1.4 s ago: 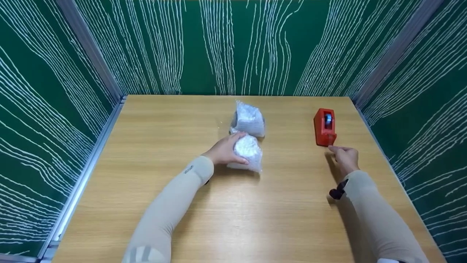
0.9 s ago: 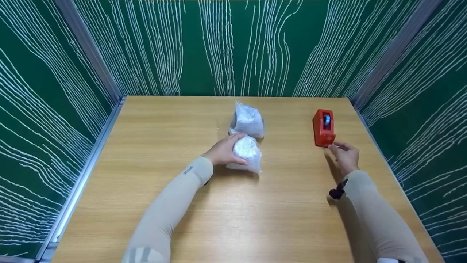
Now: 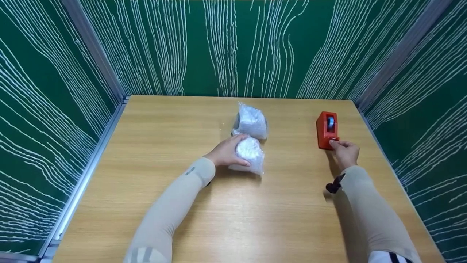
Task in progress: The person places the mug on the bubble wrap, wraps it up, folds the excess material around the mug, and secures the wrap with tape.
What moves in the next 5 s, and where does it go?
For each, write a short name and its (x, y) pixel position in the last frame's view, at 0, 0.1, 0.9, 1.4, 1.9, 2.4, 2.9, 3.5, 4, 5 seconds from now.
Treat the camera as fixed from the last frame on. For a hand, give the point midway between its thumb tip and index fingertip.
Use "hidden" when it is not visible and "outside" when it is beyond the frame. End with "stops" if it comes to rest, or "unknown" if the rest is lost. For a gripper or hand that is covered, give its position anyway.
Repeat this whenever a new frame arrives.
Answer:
strip of clear tape: (333, 139) (334, 139) (328, 144) (316, 139) (299, 136) (286, 136) (268, 137) (251, 137) (251, 140) (253, 142)
right hand: (342, 140) (341, 139) (335, 142) (321, 137) (307, 135) (297, 136) (280, 138) (263, 137) (263, 138) (268, 141)

